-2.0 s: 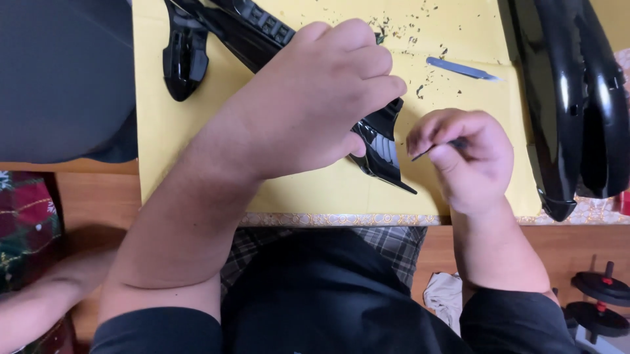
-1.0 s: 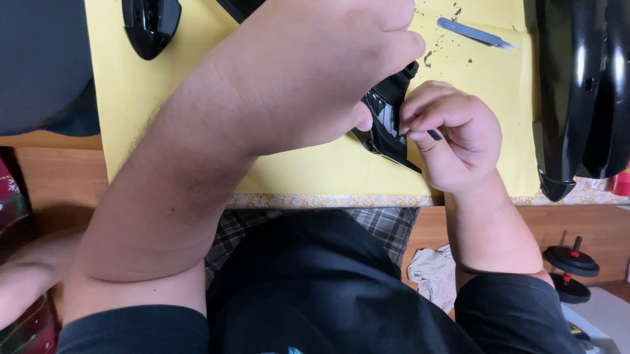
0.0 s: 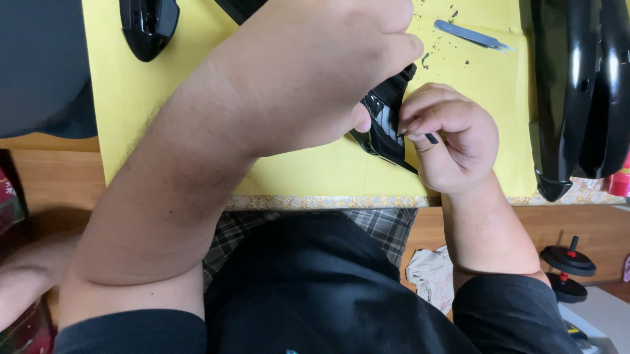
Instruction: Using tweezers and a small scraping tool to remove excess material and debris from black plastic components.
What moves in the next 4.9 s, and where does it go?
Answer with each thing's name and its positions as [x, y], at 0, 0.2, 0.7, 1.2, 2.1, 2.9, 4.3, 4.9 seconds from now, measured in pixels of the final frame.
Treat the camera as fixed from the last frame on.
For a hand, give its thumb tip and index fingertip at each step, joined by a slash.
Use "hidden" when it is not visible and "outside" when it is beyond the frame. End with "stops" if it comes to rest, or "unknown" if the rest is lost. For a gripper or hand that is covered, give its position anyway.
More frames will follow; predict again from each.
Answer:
long glossy black plastic shell with ribbed panel: [317, 53] [317, 53] [318, 55] [316, 55] [317, 54] [318, 53] [313, 46] [313, 38]
small thin scraping tool with black end: [418, 134] [419, 134] [416, 139] [416, 140] [417, 141] [421, 133] [449, 116] [438, 106]
right hand: [414, 127]/[418, 129] [414, 128]/[416, 129] [412, 131]/[412, 134] [412, 132]/[412, 135] [413, 134]/[413, 137] [415, 129]/[421, 128] [455, 117]/[456, 119] [428, 104]/[419, 107]

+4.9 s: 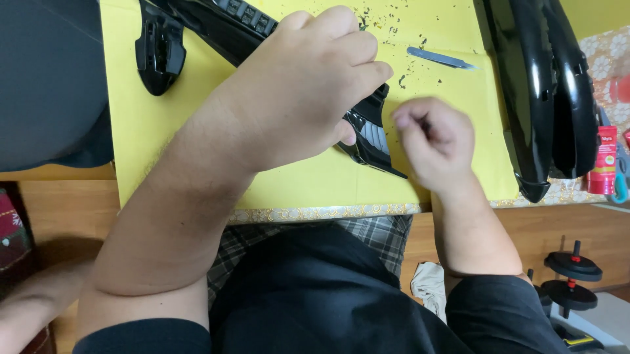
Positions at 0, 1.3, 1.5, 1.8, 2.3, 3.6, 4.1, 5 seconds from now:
small thin scraping tool with black end: [415, 120] [406, 138] [405, 137] [407, 139] [406, 138] [408, 138] [413, 139] [411, 148]
right hand: [406, 118]/[398, 121] [398, 137]/[391, 137] [396, 137]/[390, 137] [397, 138]/[391, 137] [397, 137]/[392, 137] [402, 138]/[394, 138] [406, 139]/[399, 139] [396, 142]/[400, 149]

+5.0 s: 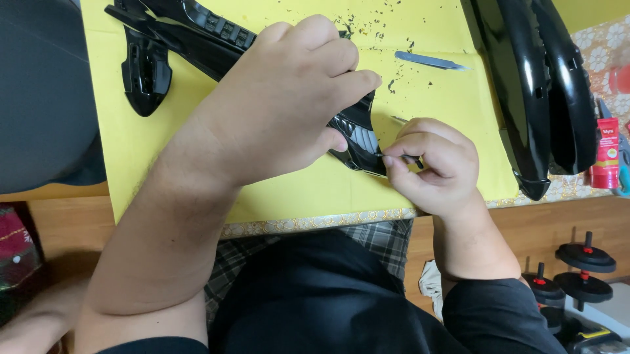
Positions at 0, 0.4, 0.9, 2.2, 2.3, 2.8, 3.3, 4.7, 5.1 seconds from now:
small thin scraping tool with black end: [402, 156] [393, 160] [409, 164] [410, 138] [402, 132] [397, 141] [395, 144] hidden hidden
left hand: [341, 147]/[354, 93] [341, 143]/[350, 95] [339, 143]/[352, 91] [339, 149]/[356, 93] [340, 149]/[369, 88] [340, 153]/[372, 88] [340, 151]/[356, 98] [341, 151]/[363, 98] [344, 143]/[384, 93]
right hand: [385, 151]/[390, 158] [384, 153]/[383, 159] [403, 153]/[402, 160] [403, 136]/[401, 138] [397, 133]/[384, 121] [369, 149]/[380, 162] [377, 155]/[384, 165] [371, 152]/[388, 165] [378, 158]/[382, 159]

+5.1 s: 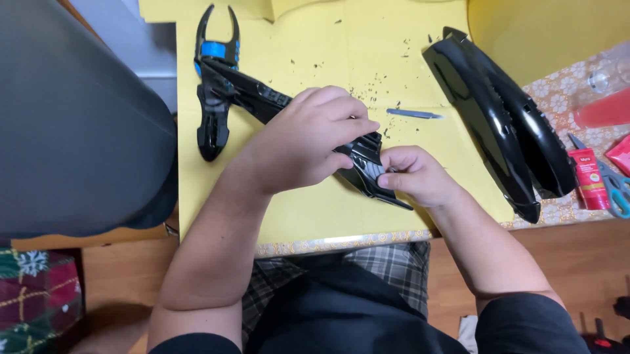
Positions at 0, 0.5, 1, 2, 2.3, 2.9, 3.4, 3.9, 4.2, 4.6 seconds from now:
long glossy black plastic shell with ribbed panel: [310, 133] [388, 59] [335, 93] [338, 91] [337, 91] [338, 92] [330, 88] [331, 85] [326, 84] [334, 87]
small thin scraping tool with black end: hidden hidden [374, 173] [375, 169] [376, 169] [378, 169] [372, 162] [375, 160] [376, 158] [378, 156]
left hand: [349, 167]/[372, 130] [345, 89]/[321, 57] [348, 85]/[323, 75] [357, 96]/[314, 66] [356, 95]/[318, 67] [357, 95]/[319, 69] [330, 74]/[319, 64] [343, 81]/[314, 64] [347, 79]/[315, 61] [352, 86]/[318, 74]
right hand: [378, 182]/[382, 183] [389, 157]/[393, 154] [354, 188]/[361, 177] [355, 172]/[365, 179] [355, 173]/[366, 178] [357, 173]/[366, 178] [362, 169]/[357, 162] [356, 150]/[360, 167] [386, 127]/[371, 136] [369, 153]/[367, 151]

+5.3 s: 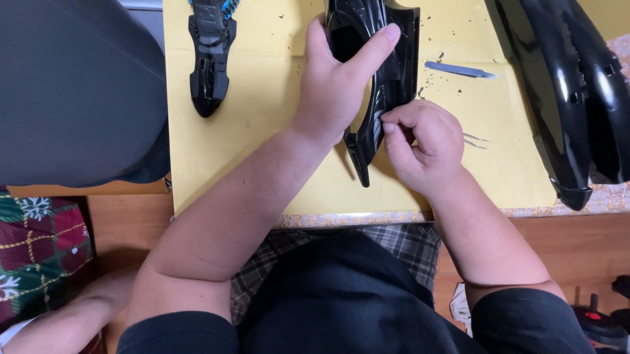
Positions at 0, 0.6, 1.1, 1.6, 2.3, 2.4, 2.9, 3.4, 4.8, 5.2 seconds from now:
small thin scraping tool with black end: [399, 126] [397, 131] [395, 141] stops
silver curved-tip tweezers: [470, 140] [470, 140] [470, 140] [463, 123] [505, 136] [501, 132] [435, 111] [427, 111] stops
left hand: [389, 30]/[364, 22] [390, 31]/[363, 15] [387, 21]/[368, 5] [387, 23]/[368, 8] [388, 39]/[359, 18] [387, 38]/[359, 22] [384, 35]/[368, 26] [392, 40]/[372, 13] stops
right hand: [392, 120]/[390, 124] [390, 125]/[387, 126] [399, 139]/[397, 139] [456, 115]/[453, 117] [573, 81]/[540, 129] [566, 74]/[506, 117] [447, 113]/[443, 106] [434, 111]/[433, 104] stops

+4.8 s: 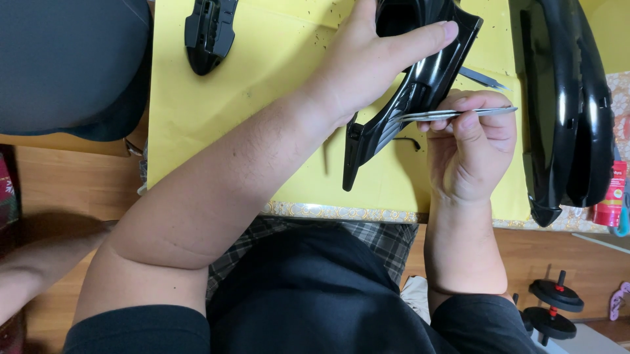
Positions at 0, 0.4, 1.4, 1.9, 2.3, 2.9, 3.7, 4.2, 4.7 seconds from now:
left hand: [448, 30]/outside [449, 30]/outside [448, 30]/outside [450, 32]/outside [451, 33]/[429, 1] [450, 31]/[433, 2] [451, 34]/[437, 7] [450, 32]/[436, 3] [451, 33]/[439, 10]

